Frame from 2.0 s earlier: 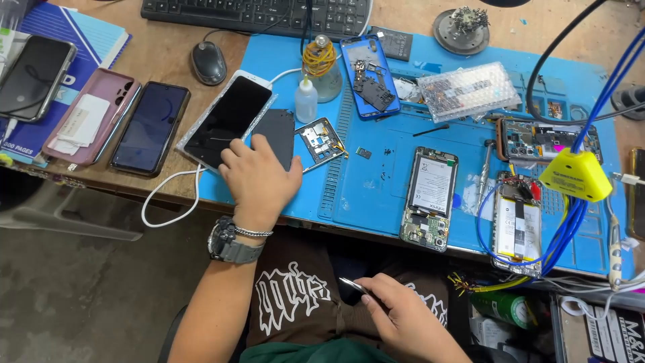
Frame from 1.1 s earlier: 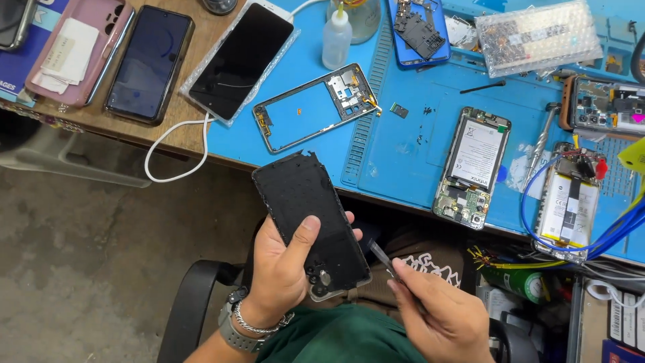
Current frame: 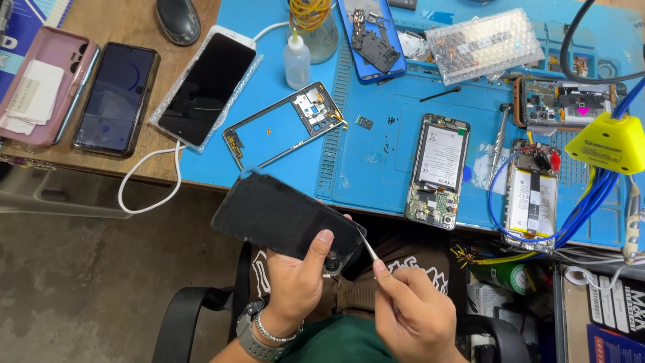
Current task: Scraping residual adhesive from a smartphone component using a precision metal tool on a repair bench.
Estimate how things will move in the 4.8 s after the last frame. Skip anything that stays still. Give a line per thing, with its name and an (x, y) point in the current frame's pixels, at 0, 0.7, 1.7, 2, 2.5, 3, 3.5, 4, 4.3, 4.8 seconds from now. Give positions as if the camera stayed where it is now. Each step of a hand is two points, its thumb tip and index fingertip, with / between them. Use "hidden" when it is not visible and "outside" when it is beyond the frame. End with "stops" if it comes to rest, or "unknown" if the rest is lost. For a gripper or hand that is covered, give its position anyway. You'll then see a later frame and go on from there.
black phone back cover: (287, 222) (282, 244) (280, 223) (281, 225) (287, 238) (289, 241) (306, 205) (336, 201) (338, 201) (340, 210)
left hand: (330, 230)/(341, 218) (331, 246)/(321, 216) (334, 235)/(350, 233) (336, 240)/(344, 227) (347, 251)/(335, 221) (348, 249)/(335, 218) (334, 244)/(334, 254) (337, 241)/(338, 232) (341, 245)/(342, 233) (340, 253)/(342, 244)
right hand: (386, 277)/(379, 264) (384, 271)/(388, 254) (379, 278)/(381, 259) (381, 277)/(382, 258) (387, 281)/(382, 265) (371, 268)/(372, 256) (386, 256)/(385, 249) (373, 268)/(372, 252) (380, 264)/(375, 247) (379, 266)/(374, 253)

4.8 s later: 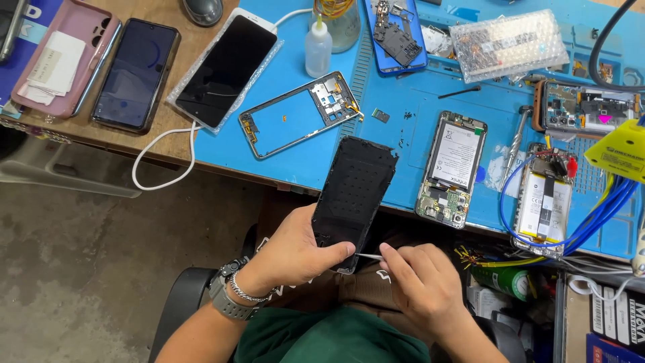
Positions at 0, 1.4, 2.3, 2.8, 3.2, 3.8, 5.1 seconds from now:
metal tweezers: (375, 257) (376, 252) (380, 248) (380, 248) (380, 249) (390, 256) (408, 247)
left hand: (350, 244)/(352, 236) (350, 241)/(354, 232) (354, 242)/(357, 230) (357, 242)/(362, 227) (358, 244)/(363, 225) (360, 250)/(365, 237) (361, 240)/(360, 227)
right hand: (387, 260)/(384, 246) (396, 255)/(385, 246) (403, 255)/(390, 247) (406, 255)/(391, 243) (405, 255)/(391, 247) (386, 263)/(389, 254) (409, 253)/(403, 246)

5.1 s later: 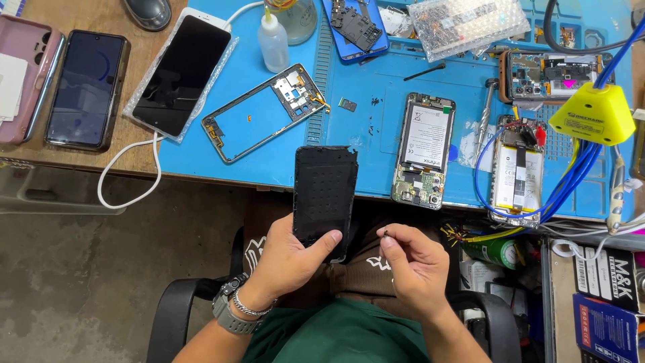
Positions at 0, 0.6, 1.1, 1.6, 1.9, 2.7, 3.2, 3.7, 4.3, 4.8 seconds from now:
black phone back cover: (324, 202) (311, 195) (319, 158) (325, 168) (332, 164) (334, 165) (334, 169) (334, 168) stops
metal tweezers: (385, 234) (376, 224) (368, 217) (380, 219) (385, 212) (370, 202) (369, 193) (372, 204) (368, 194) (369, 204)
left hand: (337, 233)/(337, 220) (328, 226)/(330, 209) (330, 181)/(327, 163) (331, 184)/(319, 146) (345, 183)/(327, 142) (349, 187)/(347, 160) (349, 191)/(349, 161) (348, 191)/(350, 161) (350, 189)/(348, 159) (348, 194)/(354, 164)
right hand: (386, 240)/(380, 234) (382, 233)/(372, 229) (371, 234)/(369, 205) (384, 234)/(382, 209) (390, 232)/(386, 206) (380, 239)/(375, 209) (377, 216)/(374, 198) (388, 235)/(377, 212) (375, 221)/(375, 200) (370, 220)/(372, 203)

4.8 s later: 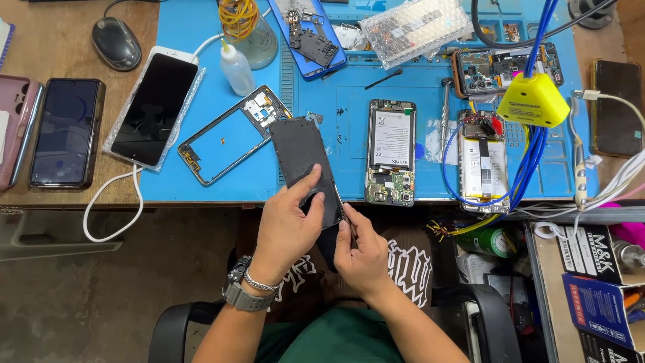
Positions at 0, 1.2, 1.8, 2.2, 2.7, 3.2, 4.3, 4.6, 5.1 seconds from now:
black phone back cover: (305, 174) (280, 179) (289, 184) (295, 173) (295, 176) (295, 174) (295, 174) (297, 175) (297, 180)
metal tweezers: (343, 209) (368, 231) (391, 229) (352, 213) (342, 205) (338, 203) (334, 195) (333, 194) (344, 226)
left hand: (318, 201)/(321, 172) (276, 217)/(292, 186) (295, 224)/(304, 196) (313, 198)/(310, 169) (312, 197)/(310, 173) (312, 196)/(310, 173) (313, 195)/(311, 172) (313, 195)/(311, 172) (304, 209)/(309, 183)
right hand: (346, 224)/(345, 207) (379, 238)/(377, 226) (397, 240)/(396, 226) (363, 238)/(357, 214) (357, 231)/(346, 209) (355, 232)/(343, 208) (350, 218)/(337, 199) (346, 220)/(337, 198) (339, 234)/(343, 216)

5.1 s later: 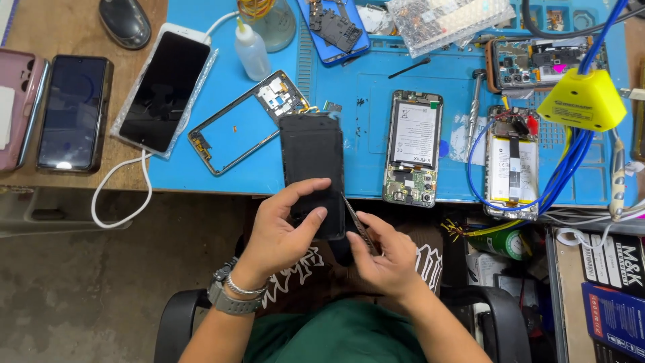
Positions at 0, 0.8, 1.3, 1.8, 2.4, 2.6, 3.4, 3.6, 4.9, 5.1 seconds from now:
black phone back cover: (313, 176) (323, 218) (322, 223) (323, 228) (322, 216) (321, 213) (322, 217) (324, 217) (316, 195) (321, 183)
metal tweezers: (360, 225) (365, 244) (367, 251) (374, 258) (367, 243) (367, 243) (361, 244) (365, 239) (379, 238) (377, 238)
left hand: (320, 208)/(326, 180) (311, 237)/(331, 216) (299, 252)/(331, 223) (304, 267)/(330, 232) (320, 251)/(333, 222) (321, 247)/(334, 219) (318, 251)/(331, 222) (322, 250)/(336, 224) (324, 224)/(326, 187) (334, 201)/(326, 167)
right hand: (354, 233)/(360, 215) (386, 250)/(374, 245) (373, 260)/(376, 239) (399, 257)/(385, 248) (394, 245)/(378, 239) (381, 254)/(378, 236) (369, 258)/(369, 246) (392, 244)/(376, 233) (385, 244)/(378, 235) (381, 242)/(376, 238)

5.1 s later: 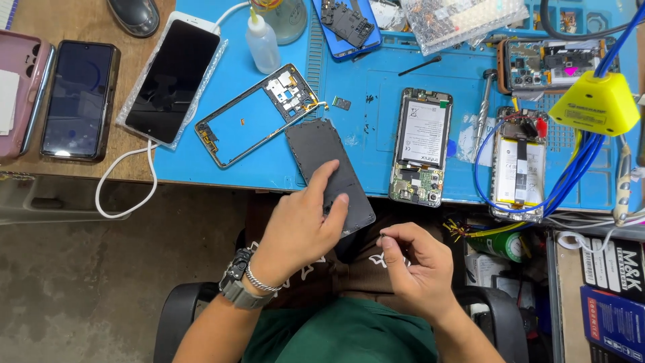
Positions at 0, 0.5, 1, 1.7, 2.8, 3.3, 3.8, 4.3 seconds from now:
black phone back cover: (329, 179) (329, 169) (327, 166) (331, 182) stops
metal tweezers: (383, 236) hidden hidden (378, 187) (365, 188) (374, 195) (375, 198) (370, 190)
left hand: (342, 198)/(334, 164) (338, 191)/(330, 156) (315, 210)/(340, 182) (329, 215)/(353, 187) (327, 216)/(357, 187) (330, 213)/(357, 187) (333, 210)/(360, 183) (333, 208)/(360, 182)
right hand: (388, 240)/(382, 236) (403, 229)/(395, 224) (386, 237)/(382, 230) (390, 222)/(385, 189) (376, 212)/(371, 191) (386, 224)/(378, 198) (390, 229)/(380, 203) (385, 219)/(376, 195)

